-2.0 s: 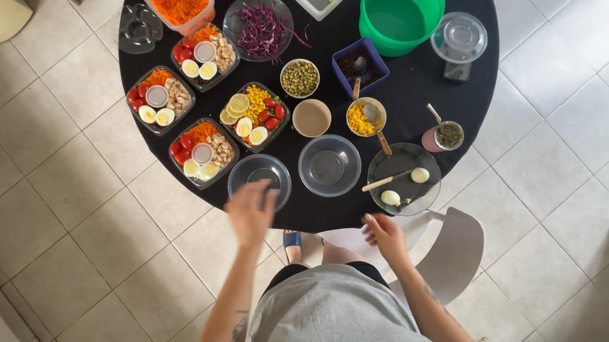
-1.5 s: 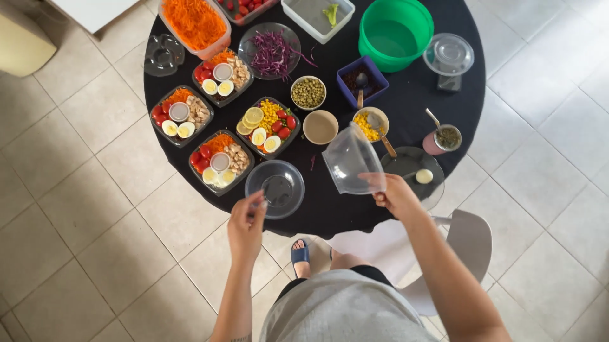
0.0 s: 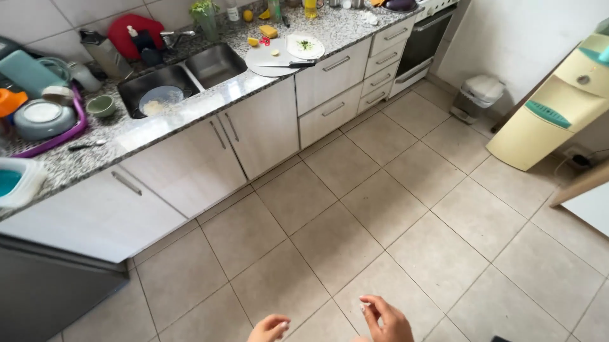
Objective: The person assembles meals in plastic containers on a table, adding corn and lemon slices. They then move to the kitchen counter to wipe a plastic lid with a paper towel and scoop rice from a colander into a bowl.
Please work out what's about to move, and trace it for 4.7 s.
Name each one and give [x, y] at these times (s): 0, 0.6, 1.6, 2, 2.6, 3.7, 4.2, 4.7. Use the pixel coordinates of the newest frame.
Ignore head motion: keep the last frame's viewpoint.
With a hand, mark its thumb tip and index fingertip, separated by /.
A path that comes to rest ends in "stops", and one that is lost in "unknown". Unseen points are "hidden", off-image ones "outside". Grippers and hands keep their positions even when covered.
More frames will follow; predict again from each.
white paper towel sheet: hidden hidden outside outside outside [233, 11] outside outside
small clear plastic bottle: [232, 11] [232, 11] [232, 11] [232, 11] [232, 11] [227, 3] [298, 12] [345, 5]
left hand: [286, 323]/[290, 321] [302, 83]/[303, 84] outside outside outside [229, 14]/[231, 13] outside outside/[324, 2]
right hand: [365, 309]/[362, 301] [380, 43]/[378, 40] outside outside outside outside [299, 1]/outside outside

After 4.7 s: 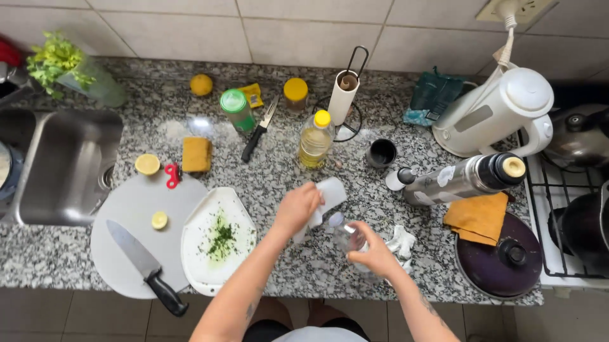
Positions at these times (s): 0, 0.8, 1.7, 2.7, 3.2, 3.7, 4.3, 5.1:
white paper towel sheet: [325, 197] [245, 253] [250, 251] [261, 249] outside outside outside outside
small clear plastic bottle: [351, 239] [305, 244] [306, 247] [360, 202] hidden hidden hidden hidden
left hand: [322, 195]/[316, 202] [211, 242]/[223, 239] [218, 249]/[234, 229] [223, 267]/[232, 242] outside outside outside outside
right hand: [346, 259]/[346, 229] [307, 267]/[302, 224] [298, 254]/[258, 249] [348, 251]/[350, 249] outside outside outside outside

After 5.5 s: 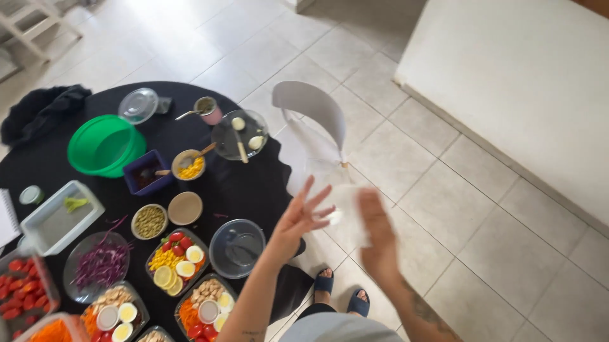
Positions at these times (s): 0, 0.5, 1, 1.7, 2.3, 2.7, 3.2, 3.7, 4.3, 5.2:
clear plastic bowl: [335, 211] [484, 266] [516, 293] [479, 287] [510, 287] [507, 275] [482, 266] [486, 262] [462, 250] [439, 237]
white paper towel sheet: [350, 214] [418, 243] [449, 256] [436, 234] [451, 243] [482, 231] [454, 246] [470, 225] [457, 213] [489, 260]
left hand: [317, 221]/[309, 180] [395, 248]/[397, 209] [416, 277]/[423, 269] [435, 307]/[444, 234] [421, 266]/[407, 280] [448, 303]/[478, 276] [431, 251]/[434, 225] [442, 275]/[463, 253] [424, 259]/[443, 236] [451, 282]/[475, 264]
right hand: [364, 234]/[364, 200] [395, 276]/[399, 232] [431, 292]/[448, 239] [441, 218]/[418, 226] [463, 265]/[466, 217] [500, 218]/[450, 209] [458, 268]/[464, 228] [494, 225]/[464, 207] [467, 210]/[441, 204] [515, 270]/[460, 244]

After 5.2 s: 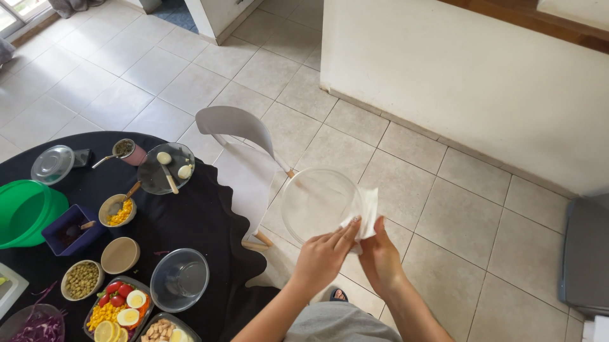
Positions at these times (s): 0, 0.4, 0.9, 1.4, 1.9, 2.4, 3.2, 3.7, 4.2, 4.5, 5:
clear plastic bowl: [322, 207] [345, 211] [297, 188] [212, 162] [164, 172] [167, 159] [168, 213] stops
clear plastic bowl: [179, 279] [179, 279] [179, 279] [179, 279] [179, 279] [179, 279] [178, 278] [178, 245] [204, 203] [201, 194] [202, 195]
white paper towel sheet: [365, 214] [347, 216] [302, 168] [209, 142] [180, 152] [160, 140] [196, 130] [141, 228] [155, 196] [168, 186] [185, 184]
left hand: [347, 243]/[357, 221] [332, 234]/[337, 205] [295, 201]/[296, 178] [208, 161]/[202, 145] [164, 160]/[150, 139] [173, 134]/[150, 110] [173, 227]/[143, 255] [149, 243]/[136, 239] [171, 205]/[178, 186] [189, 206]/[183, 191] [161, 212]/[176, 180]
right hand: [381, 215]/[345, 208] [359, 237]/[348, 202] [309, 164]/[297, 155] [218, 136]/[208, 146] [188, 150]/[184, 155] [170, 132]/[167, 143] [192, 117]/[190, 131] [182, 236]/[140, 235] [169, 189]/[142, 188] [203, 202]/[168, 194] [212, 192]/[181, 189]

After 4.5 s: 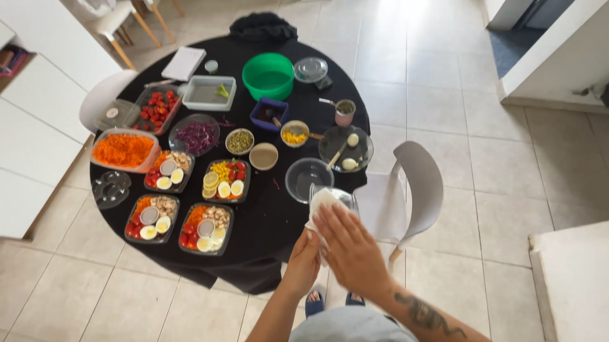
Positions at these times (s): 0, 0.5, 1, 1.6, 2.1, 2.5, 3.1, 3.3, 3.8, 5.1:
clear plastic bowl: [333, 217] [333, 219] [342, 214] [353, 209] [353, 208] [347, 205] [353, 209] [357, 209] [358, 218] [322, 218]
white paper towel sheet: [322, 211] [330, 225] [332, 218] [360, 182] [349, 201] [352, 201] [358, 179] [354, 206] [353, 201] [357, 237]
left hand: [313, 231]/[326, 214] [297, 214]/[333, 203] [321, 231]/[345, 223] [349, 258]/[364, 221] [328, 222]/[346, 210] [334, 233]/[342, 209] [349, 245]/[364, 219] [340, 236]/[353, 221] [344, 257]/[359, 229] [348, 257]/[353, 237]
right hand: [321, 248]/[314, 217] [334, 254]/[325, 224] [337, 252]/[330, 220] [382, 193]/[375, 190] [349, 233]/[341, 203] [355, 219]/[351, 196] [371, 182]/[373, 200] [347, 244]/[346, 213] [373, 192]/[345, 190] [370, 234]/[359, 229]

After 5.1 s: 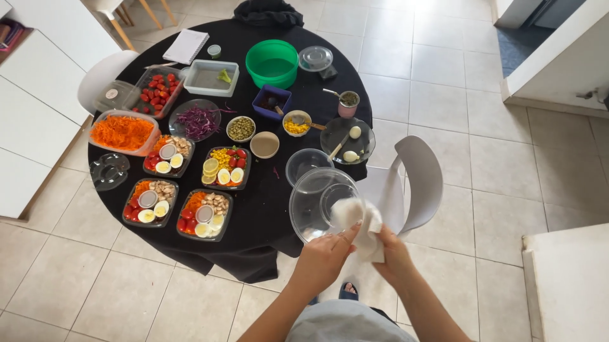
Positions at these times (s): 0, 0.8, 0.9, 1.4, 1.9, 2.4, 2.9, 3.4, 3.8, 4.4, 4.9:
clear plastic bowl: [325, 206] [342, 245] [337, 248] [309, 227] [262, 218] [260, 192] [238, 213] hidden hidden hidden hidden
white paper towel sheet: [360, 226] [326, 225] [324, 238] [336, 220] [300, 251] [343, 203] [173, 284] outside outside outside hidden
left hand: [351, 245]/[357, 225] [341, 287]/[358, 276] [336, 292]/[353, 278] [320, 273]/[329, 255] [271, 221]/[276, 209] [289, 210]/[275, 192] [179, 291]/[182, 293] outside outside unknown
right hand: [373, 224]/[361, 219] [352, 191]/[326, 217] [342, 197]/[316, 231] [353, 207]/[347, 203] [310, 259]/[304, 253] [359, 207]/[350, 203] [216, 232]/[196, 253] outside outside outside outside

